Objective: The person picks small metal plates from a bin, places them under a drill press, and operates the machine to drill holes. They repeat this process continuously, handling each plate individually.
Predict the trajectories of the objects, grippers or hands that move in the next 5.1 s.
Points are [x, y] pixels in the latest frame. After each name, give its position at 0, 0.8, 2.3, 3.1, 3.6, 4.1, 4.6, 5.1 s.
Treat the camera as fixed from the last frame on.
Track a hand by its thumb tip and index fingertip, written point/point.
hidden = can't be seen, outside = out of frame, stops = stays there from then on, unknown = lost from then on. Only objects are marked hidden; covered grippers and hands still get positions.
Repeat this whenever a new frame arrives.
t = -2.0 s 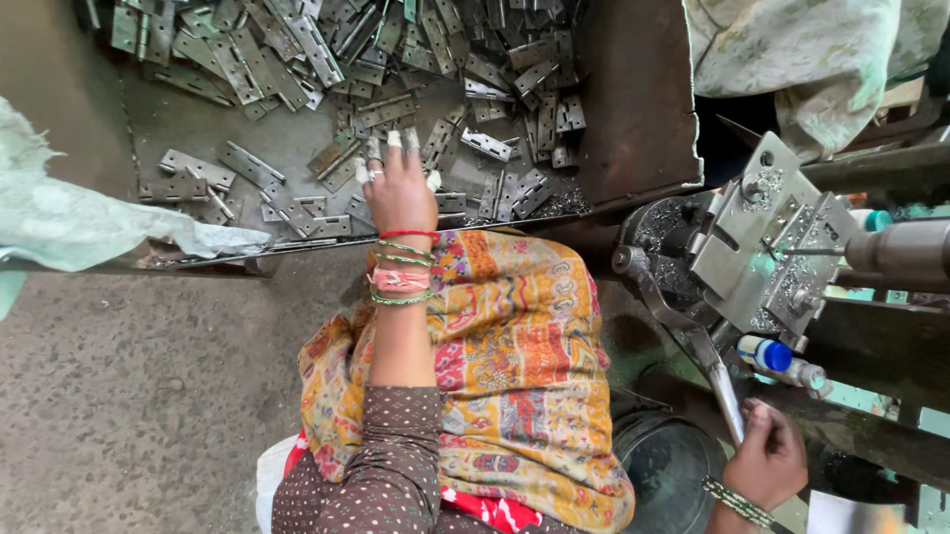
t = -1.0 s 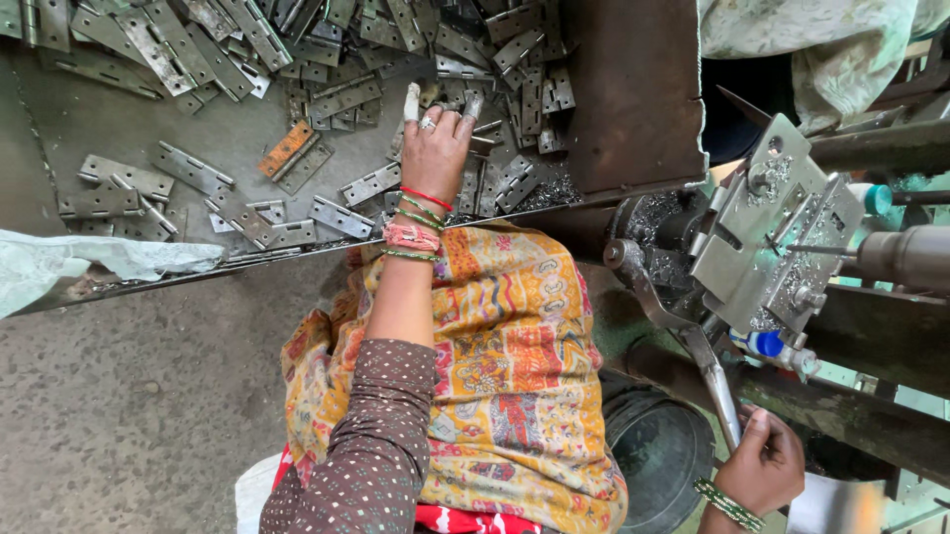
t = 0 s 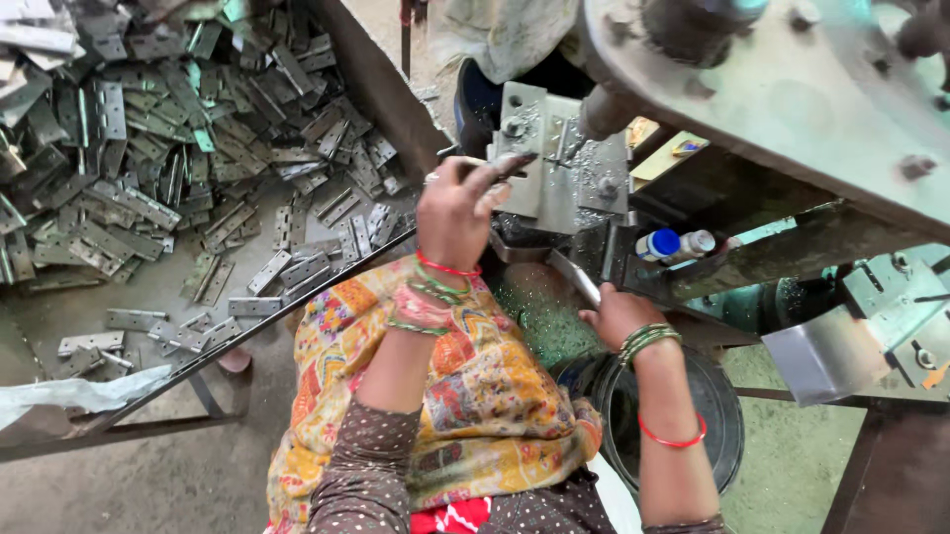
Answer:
metal drill press lever: [570, 271] [580, 279] [556, 308] [569, 282] [562, 308] [553, 306] [576, 282] [570, 281]
steel hinge plate: [508, 165] [554, 201] [559, 122] [558, 125] [554, 134] [555, 125] [546, 202] [558, 175]
left hand: [496, 194]/[500, 165] [562, 231]/[550, 205] [553, 194]/[550, 192] [552, 175]/[550, 181] [550, 176]/[548, 178] [550, 177]/[547, 181] [553, 241]/[552, 224] [567, 202]/[564, 185]
right hand: [583, 312]/[606, 303] [581, 305]/[606, 300] [549, 342]/[570, 336] [569, 323]/[595, 324] [553, 336]/[575, 334] [548, 338]/[569, 332] [588, 288]/[600, 277] [585, 292]/[600, 280]

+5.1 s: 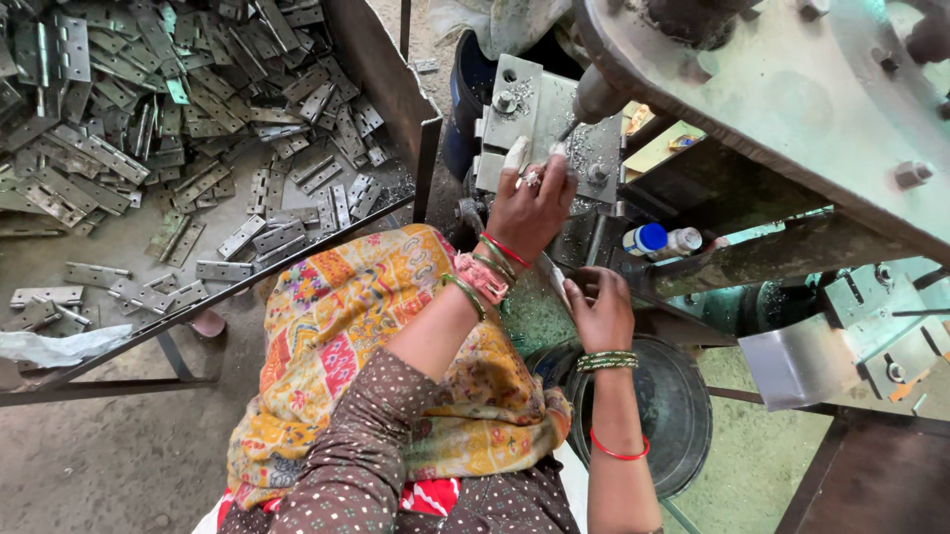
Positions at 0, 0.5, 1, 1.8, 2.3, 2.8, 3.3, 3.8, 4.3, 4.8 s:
metal drill press lever: [554, 273] [554, 281] [554, 277] [555, 276] [541, 291] [538, 288] [544, 296] [560, 254] [559, 240] [570, 236]
steel hinge plate: [546, 160] [543, 189] [534, 149] [541, 132] [539, 133] [541, 107] [548, 113] [384, 183] [263, 228] [268, 219]
left hand: [554, 190]/[552, 172] [553, 233]/[537, 201] [542, 191]/[539, 177] [546, 179]/[543, 174] [543, 181]/[540, 174] [545, 170]/[542, 171] [555, 171]/[552, 170] [418, 210]/[413, 189] [258, 245]/[250, 226] [256, 237]/[249, 216]
right hand: [568, 285]/[584, 274] [567, 287]/[582, 275] [567, 291]/[582, 282] [548, 316]/[576, 308] [534, 326]/[562, 319] [532, 330]/[552, 325] [543, 325]/[564, 326] [582, 281]/[603, 271] [609, 262]/[621, 258] [624, 262]/[633, 257]

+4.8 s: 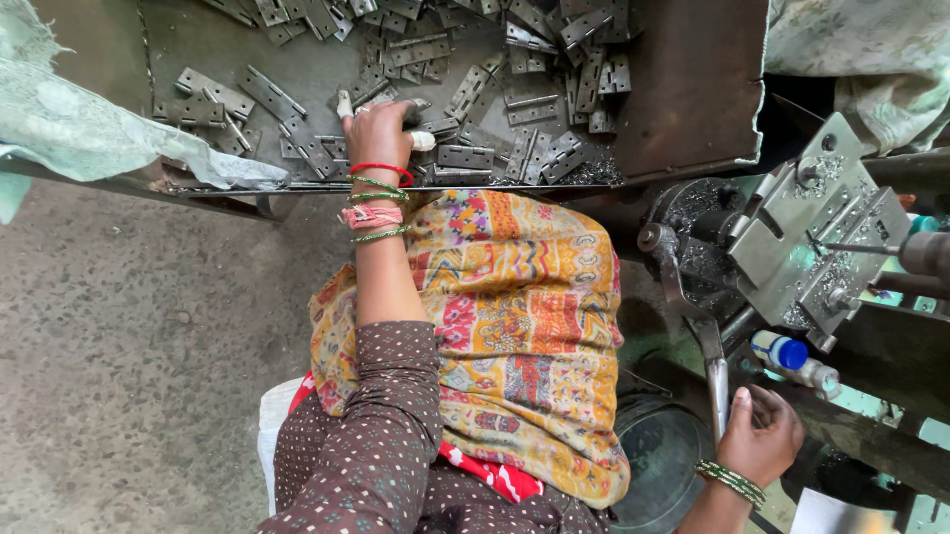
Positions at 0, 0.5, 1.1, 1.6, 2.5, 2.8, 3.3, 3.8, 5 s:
metal drill press lever: [701, 326] [699, 322] [702, 323] [704, 319] [686, 313] [686, 313] [686, 313] [686, 313] [657, 349]
tarnished steel hinge plate: [371, 88] [371, 88] [366, 81] [383, 87] [741, 408] [760, 505] [771, 525] [821, 516] [858, 255]
left hand: [404, 134]/[410, 108] [407, 135]/[414, 111] [379, 105]/[367, 61] [372, 102]/[370, 73] [680, 339]/[705, 313] [719, 447]/[753, 431] [716, 468]/[741, 440] [728, 473]/[760, 479] [738, 290]/[738, 274]
right hand: [745, 392]/[756, 393] [742, 388]/[755, 392] [746, 395]/[756, 395] [749, 396]/[758, 397] [685, 417]/[719, 384] [713, 465]/[737, 440] [730, 476]/[732, 463] [749, 463]/[724, 437] [633, 379]/[655, 389]

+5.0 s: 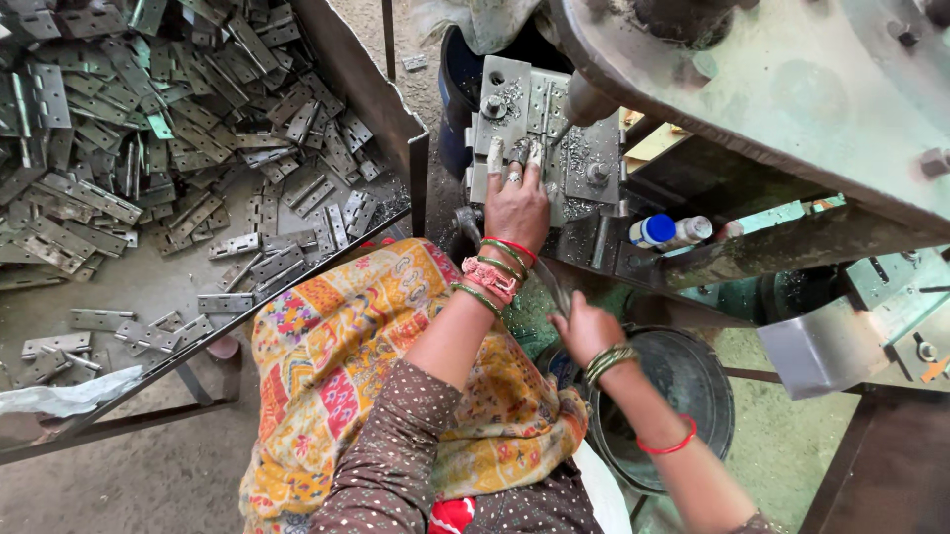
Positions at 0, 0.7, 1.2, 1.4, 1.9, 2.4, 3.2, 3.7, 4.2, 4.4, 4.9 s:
metal drill press lever: [546, 279] [547, 286] [554, 271] [543, 298] [570, 287] [560, 284] [567, 287] [566, 287] [548, 290] [551, 291] [551, 281]
tarnished steel hinge plate: [545, 113] [546, 98] [552, 82] [545, 114] [538, 165] [548, 201] [519, 178] [532, 147] [538, 140] [537, 142] [538, 112]
left hand: [537, 194]/[532, 182] [546, 174]/[541, 170] [541, 174]/[539, 178] [541, 170]/[541, 172] [544, 217]/[540, 218] [544, 202]/[545, 188] [533, 229]/[524, 199] [542, 186]/[540, 169] [545, 186]/[543, 183] [544, 183]/[541, 180] [548, 167]/[544, 167]
right hand: [547, 316]/[575, 311] [547, 325]/[570, 304] [553, 324]/[583, 303] [538, 328]/[564, 313] [596, 277]/[617, 258] [594, 276]/[614, 260] [593, 280]/[607, 265] [591, 279]/[604, 266] [537, 320]/[559, 312] [546, 325]/[579, 299] [545, 321]/[567, 306]

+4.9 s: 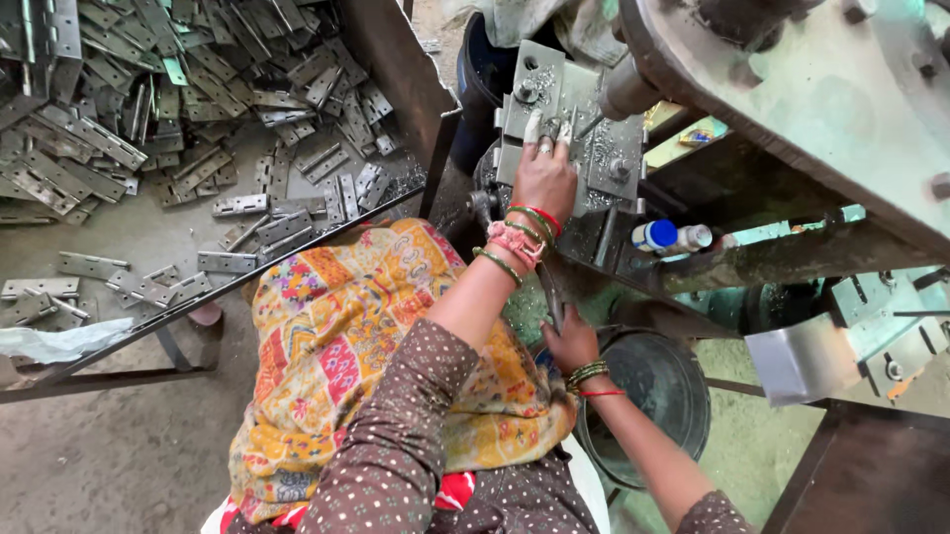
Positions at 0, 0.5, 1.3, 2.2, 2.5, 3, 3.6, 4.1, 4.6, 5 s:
metal drill press lever: [549, 292] [555, 294] [559, 300] [577, 261] [564, 249] [554, 241] [541, 247] [558, 273] [547, 292] [558, 283]
steel hinge plate: hidden hidden hidden [291, 108] [334, 156] [319, 184] [435, 146] [540, 188] [567, 111] [568, 116]
left hand: [565, 181]/[560, 181] [567, 173]/[564, 174] [569, 180]/[565, 170] [318, 119]/[301, 88] [327, 166]/[320, 153] [308, 195]/[298, 174] [418, 163]/[408, 137] [559, 226]/[543, 207] [550, 191]/[547, 175] [556, 189]/[551, 189]
right hand: [540, 330]/[562, 318] [550, 330]/[574, 314] [548, 328]/[573, 317] [616, 288]/[625, 280] [608, 280]/[616, 275] [593, 269]/[603, 268] [578, 277]/[589, 271] [557, 304]/[581, 293] [545, 319]/[567, 311] [552, 313]/[580, 300]

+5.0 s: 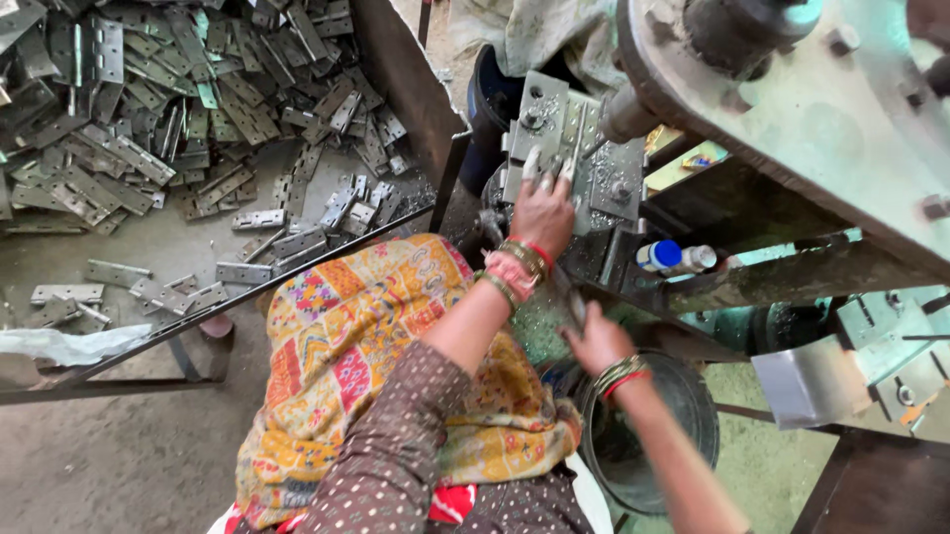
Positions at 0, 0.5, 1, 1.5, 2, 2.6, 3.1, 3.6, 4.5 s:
metal drill press lever: [567, 294] [552, 300] [547, 312] [574, 299] [570, 292] [572, 299] [552, 305] [571, 282] [549, 311]
steel hinge plate: [576, 131] [579, 103] [568, 138] [559, 199] [576, 191] [556, 203] [556, 163] [558, 159] [560, 149]
left hand: [564, 201]/[559, 201] [563, 194]/[560, 194] [564, 186]/[561, 184] [559, 249]/[556, 242] [567, 211]/[566, 202] [563, 235]/[555, 208] [563, 204]/[559, 196] [564, 199]/[560, 191] [567, 195]/[563, 195]
right hand: [561, 324]/[589, 311] [544, 332]/[568, 323] [541, 332]/[561, 327] [590, 288]/[610, 277] [590, 293]/[605, 282] [585, 293]/[600, 282] [553, 322]/[577, 309] [561, 317]/[592, 302] [544, 341]/[567, 327]

